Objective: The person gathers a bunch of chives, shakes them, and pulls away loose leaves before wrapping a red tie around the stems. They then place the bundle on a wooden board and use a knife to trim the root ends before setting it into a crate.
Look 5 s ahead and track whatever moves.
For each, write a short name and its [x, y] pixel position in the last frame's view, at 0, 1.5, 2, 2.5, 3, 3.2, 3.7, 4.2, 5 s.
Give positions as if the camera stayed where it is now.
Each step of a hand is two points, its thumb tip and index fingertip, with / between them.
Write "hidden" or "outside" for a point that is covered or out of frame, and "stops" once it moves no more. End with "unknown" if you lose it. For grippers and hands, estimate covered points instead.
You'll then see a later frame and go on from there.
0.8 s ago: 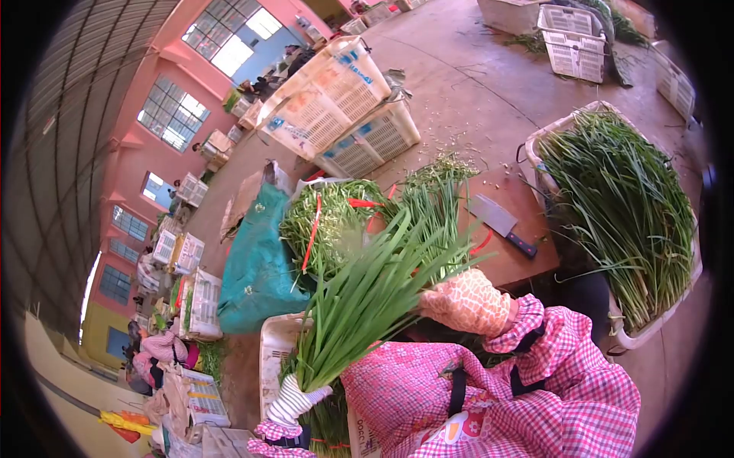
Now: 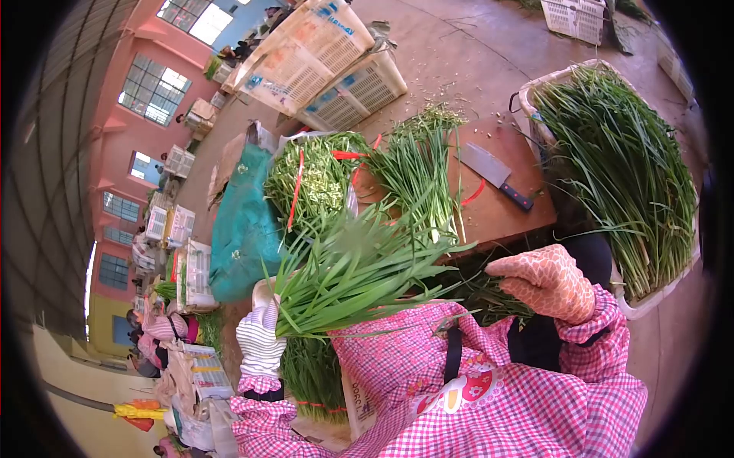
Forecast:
bunch of green chives: [350, 281] [315, 328] [328, 355] [332, 357] [333, 354] [336, 356] [337, 359] [299, 304] [299, 316]
left hand: [280, 319]/[273, 293] [222, 349]/[212, 331] [237, 375]/[219, 355] [240, 372]/[228, 356] [232, 369]/[224, 355] [232, 369]/[228, 356] [241, 366]/[235, 351] [203, 344]/[206, 335] [204, 350]/[207, 344]
right hand: [505, 285]/[495, 261] [477, 296]/[469, 287] [422, 288]/[419, 282] [476, 319]/[474, 309] [507, 298]/[499, 294] [485, 314]/[464, 294] [400, 317]/[400, 310] [537, 284]/[536, 282] [464, 324]/[452, 302]

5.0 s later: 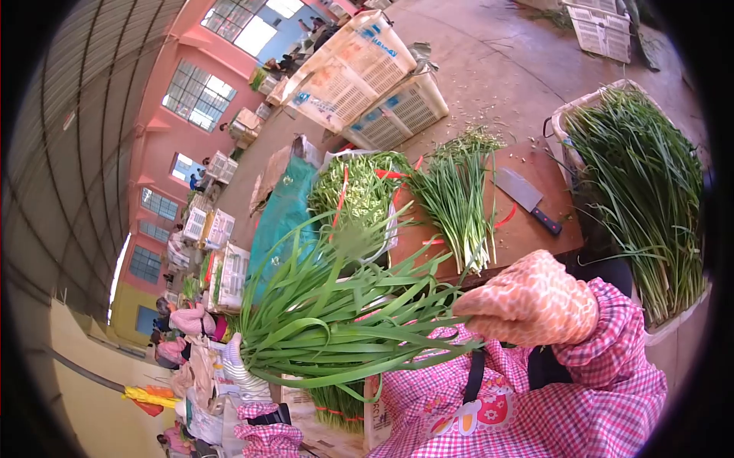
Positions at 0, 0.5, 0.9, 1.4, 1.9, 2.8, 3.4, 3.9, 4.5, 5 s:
bunch of green chives: [333, 321] [339, 324] [332, 313] [336, 313] [337, 322] [332, 318] [346, 337] [360, 322] [513, 217] [522, 177]
left hand: [236, 341]/[240, 337] [249, 349]/[241, 336] [258, 352]/[246, 340] [239, 353]/[246, 339] [243, 351]/[246, 339] [249, 349]/[251, 339] [263, 348]/[255, 337] [277, 336]/[263, 320] [421, 271]/[414, 241] [485, 260]/[476, 233]
right hand: [478, 327]/[469, 306] [465, 350]/[458, 326] [505, 269]/[494, 277] [470, 338]/[463, 317] [426, 339]/[418, 315] [517, 309]/[512, 314] [463, 324]/[453, 305] [472, 332]/[468, 325] [412, 310]/[410, 269] [521, 175]/[504, 165]

